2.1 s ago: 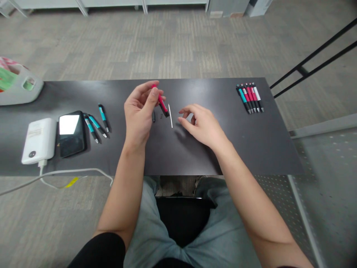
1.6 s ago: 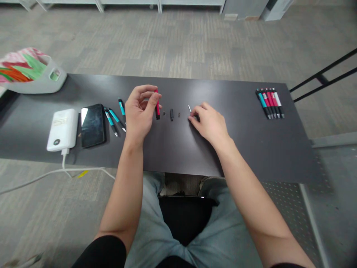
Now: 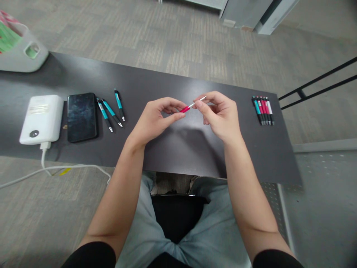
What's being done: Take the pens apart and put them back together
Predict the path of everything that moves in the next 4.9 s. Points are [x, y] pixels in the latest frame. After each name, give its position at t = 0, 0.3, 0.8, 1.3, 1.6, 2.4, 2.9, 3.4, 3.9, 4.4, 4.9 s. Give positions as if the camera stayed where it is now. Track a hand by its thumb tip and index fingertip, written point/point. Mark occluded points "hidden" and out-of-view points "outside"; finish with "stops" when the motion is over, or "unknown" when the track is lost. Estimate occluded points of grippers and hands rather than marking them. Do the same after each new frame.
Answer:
pink pen barrel: [181, 112] [178, 110] [167, 108] [163, 110] [164, 111] [165, 111] [165, 112] [165, 111] [165, 112] [166, 113] [162, 106]
white ink refill: [196, 102] [192, 101] [178, 99] [173, 105] [176, 105] [176, 106] [177, 105] [177, 105] [176, 106] [177, 107] [171, 97]
small pen spring: [180, 113] [180, 113] [180, 113] [182, 112] [187, 101] [184, 102] [186, 101] [186, 101] [192, 99] [185, 103] [175, 93]
left hand: [188, 116]/[184, 111] [183, 114]/[182, 111] [170, 112]/[172, 108] [166, 114]/[169, 111] [168, 114]/[169, 111] [168, 114]/[171, 112] [167, 114]/[170, 112] [168, 114]/[170, 112] [168, 114]/[171, 112] [169, 115]/[171, 113] [165, 109]/[166, 105]
right hand: [190, 101]/[196, 104] [182, 101]/[192, 106] [179, 109]/[183, 104] [183, 114]/[186, 111] [183, 99]/[195, 99] [179, 103]/[190, 101] [183, 100]/[193, 97] [182, 101]/[194, 96] [189, 98]/[199, 94] [181, 102]/[193, 96] [174, 113]/[176, 104]

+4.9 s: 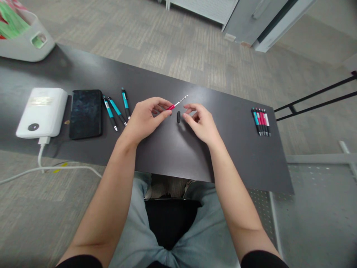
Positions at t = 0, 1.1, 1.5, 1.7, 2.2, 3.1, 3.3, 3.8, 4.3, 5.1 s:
pink pen barrel: [169, 109] [171, 114] [171, 113] [171, 113] [169, 114] [169, 115] [168, 114] [169, 113] [170, 113] [155, 104]
white ink refill: [179, 102] [182, 109] [179, 110] hidden hidden hidden hidden hidden hidden hidden
black pen grip section: [178, 117] [200, 101] [190, 106] [185, 109] [183, 114] [183, 114] [182, 114] [184, 111] [183, 113] [166, 99]
small pen spring: [184, 98] [188, 106] hidden hidden hidden hidden hidden hidden hidden hidden
left hand: [172, 113]/[172, 108] [174, 117]/[175, 114] [172, 116]/[175, 114] [173, 116]/[175, 114] [173, 116]/[177, 115] [172, 116]/[176, 116] [172, 116]/[176, 116] [173, 116]/[176, 114] [173, 115]/[176, 116] [157, 107]/[161, 104]
right hand: [179, 117]/[181, 109] [197, 98]/[206, 100] [188, 105]/[196, 102] [182, 110]/[187, 104] [182, 108]/[192, 121] [180, 111]/[185, 117] [179, 112]/[185, 117] [181, 114]/[185, 112] [182, 112]/[184, 117] [176, 119]/[173, 109]

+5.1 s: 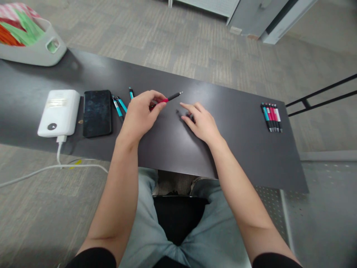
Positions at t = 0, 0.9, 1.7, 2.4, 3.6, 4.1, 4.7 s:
pink pen barrel: [162, 102] [175, 109] [196, 114] [217, 120] [219, 119] [254, 107] [262, 112]
black pen grip section: [173, 96] [186, 108] [213, 114] [236, 122] [236, 122] [271, 116] [270, 122]
silver pen tip cone: hidden [194, 106] [222, 114] hidden [248, 124] hidden hidden
left hand: [164, 105]/[168, 102] [175, 111]/[182, 109] [200, 117]/[205, 116] [224, 124]/[219, 122] [219, 122]/[218, 121] [210, 123]/[213, 103] [217, 128]/[213, 114]
right hand: [182, 116]/[179, 106] [191, 106]/[196, 105] [222, 107]/[217, 119] [247, 114]/[244, 131] [246, 113]/[237, 131] [269, 114]/[269, 120] [267, 123]/[266, 124]

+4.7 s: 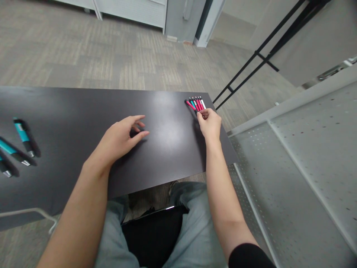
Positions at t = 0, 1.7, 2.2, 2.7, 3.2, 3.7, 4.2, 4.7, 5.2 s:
teal pen barrel: [22, 132] [22, 132] [37, 128] [50, 124] [113, 130] [131, 126] [148, 125] [145, 125] [155, 125]
black pen grip section: [28, 147] [28, 147] [57, 139] [82, 131] [106, 124] [131, 117] [138, 117] [138, 118] [144, 117]
silver pen tip cone: [32, 154] [32, 154] hidden hidden hidden hidden [122, 114] [121, 114] hidden
left hand: [148, 132]/[145, 119] [141, 132]/[138, 132] [61, 116]/[58, 114] [51, 133]/[48, 139] [102, 121]/[105, 125] [113, 102]/[127, 111] [127, 105]/[127, 111] [129, 106]/[130, 113] [112, 120]/[112, 119]

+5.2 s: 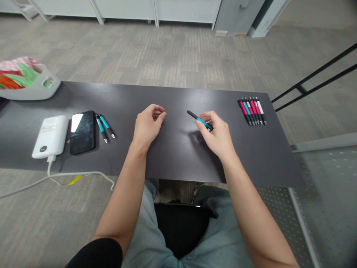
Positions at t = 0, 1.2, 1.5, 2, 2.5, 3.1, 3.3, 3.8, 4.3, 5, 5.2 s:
teal pen barrel: [205, 124] [197, 121] [194, 120] [189, 119] [186, 118] [191, 124] [195, 128] [200, 128] stops
black pen grip section: [192, 115] [183, 112] [183, 111] [182, 110] [178, 111] [176, 110] [166, 104] [169, 116] hidden hidden hidden
small pen spring: hidden hidden hidden hidden hidden hidden [178, 114] [185, 117] [185, 119] [184, 118] hidden
left hand: [166, 114]/[166, 113] [191, 106]/[190, 112] [192, 104]/[186, 112] [193, 105]/[183, 113] [191, 106]/[178, 115] [184, 102]/[175, 114] [170, 92]/[164, 105] [174, 116]/[167, 117] [179, 114]/[165, 122] [196, 123]/[182, 119] [192, 115]/[179, 117]
right hand: [195, 121]/[198, 122] [186, 118]/[182, 121] [184, 119]/[185, 124] [182, 119]/[185, 127] [179, 119]/[185, 126] [183, 123]/[190, 121] [182, 122]/[186, 119] [187, 120]/[187, 123] [186, 122]/[187, 124] stops

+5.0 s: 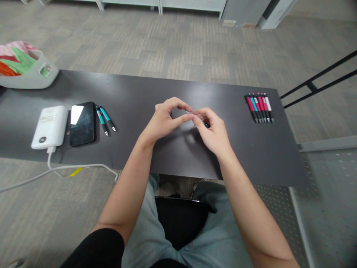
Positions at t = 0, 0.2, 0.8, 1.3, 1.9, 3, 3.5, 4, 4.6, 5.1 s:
teal pen barrel: [206, 124] [206, 124] [212, 123] [208, 124] [204, 125] [206, 123] [204, 120] [199, 119] stops
small pen spring: [189, 112] hidden hidden hidden [173, 117] stops
white ink refill: [191, 114] [191, 115] [197, 113] [194, 111] [184, 105] [177, 115] [180, 117] stops
left hand: [201, 118]/[186, 113] [197, 110]/[183, 111] [186, 116]/[179, 118] [197, 115]/[191, 113] [187, 92]/[178, 102] [180, 120]/[178, 109] [180, 123]/[181, 113] [171, 124]/[172, 113] [171, 115]/[166, 109] [154, 107]/[154, 106]
right hand: [186, 116]/[191, 119] [189, 116]/[192, 121] [195, 115]/[199, 120] [192, 113]/[195, 118] [187, 118]/[189, 124] [200, 125]/[194, 124] [197, 120]/[194, 121] [196, 122]/[193, 110] [197, 118]/[196, 109] [210, 112]/[209, 112]

